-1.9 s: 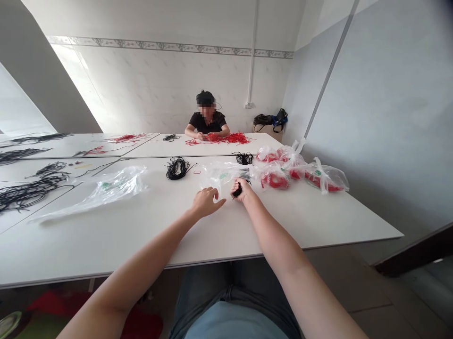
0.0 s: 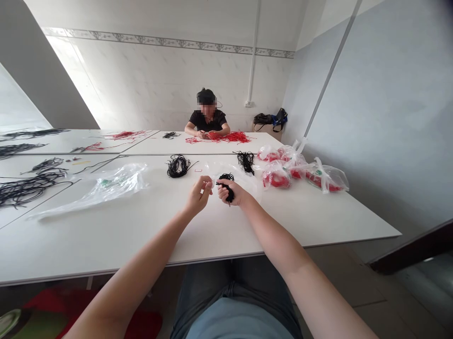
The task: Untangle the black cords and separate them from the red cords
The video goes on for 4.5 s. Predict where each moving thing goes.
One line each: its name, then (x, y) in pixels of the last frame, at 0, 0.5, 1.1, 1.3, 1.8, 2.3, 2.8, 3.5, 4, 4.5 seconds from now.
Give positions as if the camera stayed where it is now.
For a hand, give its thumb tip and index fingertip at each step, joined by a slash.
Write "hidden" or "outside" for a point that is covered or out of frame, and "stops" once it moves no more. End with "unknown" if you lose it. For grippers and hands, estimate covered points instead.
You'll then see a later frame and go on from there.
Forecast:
bundle of black cords: (227, 186) (220, 171) (221, 173) (221, 173) (217, 184) (208, 201) (213, 197) (218, 204) (231, 197) (219, 169)
clear plastic bag: (228, 179) (225, 175) (225, 173) (224, 170) (221, 179) (211, 188) (216, 188) (219, 193) (229, 185) (220, 163)
left hand: (210, 184)/(210, 185) (212, 188)/(206, 179) (202, 178)/(192, 166) (200, 164)/(195, 157) (225, 165)/(226, 160) (212, 151)/(217, 149) (215, 167)/(217, 164) (221, 153)/(227, 153) (221, 152)/(225, 151) unknown
right hand: (217, 181)/(220, 186) (220, 159)/(218, 159) (253, 199)/(251, 167) (238, 180)/(238, 163) (212, 184)/(206, 166) (215, 147)/(203, 156) (224, 146)/(233, 155) (226, 168)/(241, 162) (230, 149)/(238, 155) (253, 135)/(260, 137)

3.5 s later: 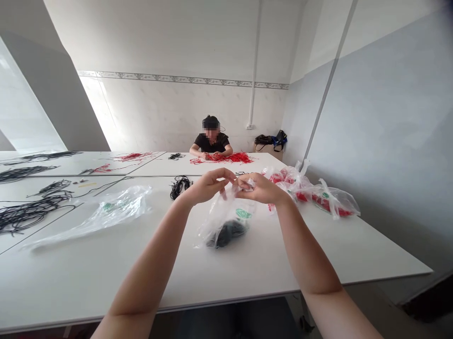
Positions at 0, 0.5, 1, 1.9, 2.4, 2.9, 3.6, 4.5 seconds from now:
bundle of black cords: (226, 234) (240, 225) (227, 194) (269, 169) (280, 181) stops
clear plastic bag: (226, 220) (237, 211) (228, 187) (275, 164) (281, 178) stops
bundle of black cords: (253, 186) (253, 186) (253, 186) (253, 186) (253, 186) (250, 182) (219, 231) (235, 230)
right hand: (235, 196)/(251, 189) (239, 176)/(247, 182) (262, 163)/(268, 163) (284, 157)/(289, 156) (288, 154)/(286, 152) (237, 198)/(245, 187) (236, 227)/(232, 231) (240, 232)/(236, 228)

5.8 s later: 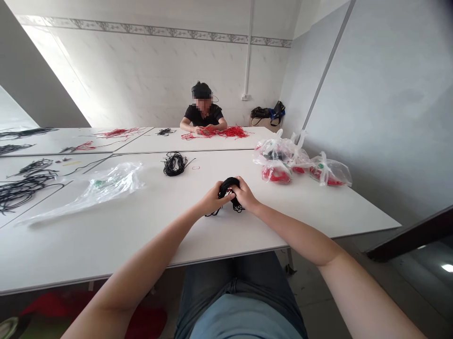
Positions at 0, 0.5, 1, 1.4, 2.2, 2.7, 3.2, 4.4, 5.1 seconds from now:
bundle of black cords: (229, 190) (229, 194) (224, 195) (226, 205) (243, 190) (236, 198) (242, 192) (238, 204) (232, 184)
clear plastic bag: (103, 186) (103, 186) (103, 186) (103, 186) (141, 152) (174, 121) hidden (208, 171) (209, 186)
left hand: (234, 194)/(228, 189) (239, 199)/(237, 195) (232, 194)/(233, 199) (238, 205)/(233, 208) unknown
right hand: (231, 185)/(231, 185) (229, 185)/(226, 183) (224, 193)/(219, 191) (223, 195)/(219, 197) (240, 169)/(245, 182) (232, 181)/(230, 188) (237, 176)/(235, 181) (235, 195)/(235, 195) unknown

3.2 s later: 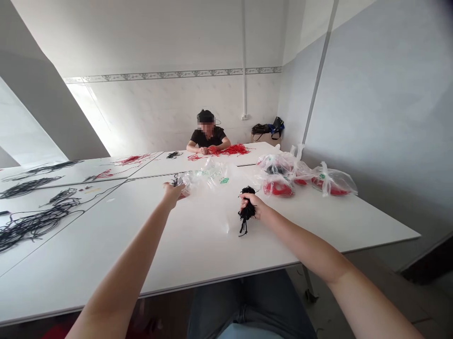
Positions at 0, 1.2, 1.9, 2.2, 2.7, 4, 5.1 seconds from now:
bundle of black cords: (246, 207) (241, 220) (233, 201) (231, 193) (226, 196) (227, 205) (232, 206)
clear plastic bag: hidden (215, 191) (224, 199) (226, 191) (223, 192) (220, 194) (224, 197)
right hand: (239, 192)/(238, 198) (237, 211)/(237, 211) unknown

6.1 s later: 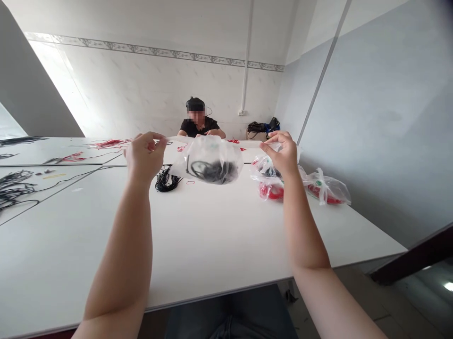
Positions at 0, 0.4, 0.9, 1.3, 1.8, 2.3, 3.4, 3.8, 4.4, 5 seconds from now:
bundle of black cords: (213, 170) (221, 191) (241, 171) (242, 174) (242, 174) (242, 174) (242, 174) hidden hidden hidden
clear plastic bag: (213, 161) (219, 187) (243, 164) (242, 170) (242, 170) (242, 170) (242, 170) hidden hidden hidden
coiled bundle of black cords: (166, 179) (166, 179) (166, 179) (166, 179) (185, 186) (219, 207) stops
left hand: (168, 142)/(168, 141) (130, 128)/(136, 117) (120, 125)/(126, 116) (145, 140)/(143, 137) (201, 198)/(196, 195) (219, 223)/(218, 207) (219, 220)/(219, 221) (218, 214)/(219, 216) (221, 229)/(224, 225) (220, 225)/(225, 222)
right hand: (261, 144)/(267, 144) (233, 177)/(233, 157) (238, 162)/(249, 152) (221, 177)/(225, 162) (217, 198)/(215, 191) (231, 219)/(225, 210) (228, 225)/(226, 222) (227, 217)/(227, 218) (232, 210)/(230, 214) (231, 213)/(229, 216)

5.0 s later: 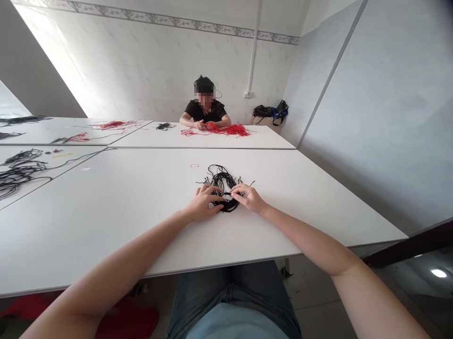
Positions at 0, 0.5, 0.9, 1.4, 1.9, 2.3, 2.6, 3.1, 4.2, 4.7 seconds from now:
left hand: (221, 206)/(226, 203) (222, 203)/(223, 199) (222, 198)/(224, 196) (222, 200)/(222, 200) (222, 202)/(223, 201) (222, 197)/(222, 198) (220, 195)/(219, 193) (220, 204)/(225, 204) (221, 195)/(223, 198) (223, 195)/(223, 199)
right hand: (232, 195)/(230, 197) (231, 198)/(228, 199) (229, 199)/(225, 200) (230, 195)/(228, 195) (231, 194)/(229, 195) (228, 200)/(227, 199) (228, 198)/(227, 198) (230, 195)/(232, 200) (231, 196)/(229, 200) (232, 198)/(235, 205)

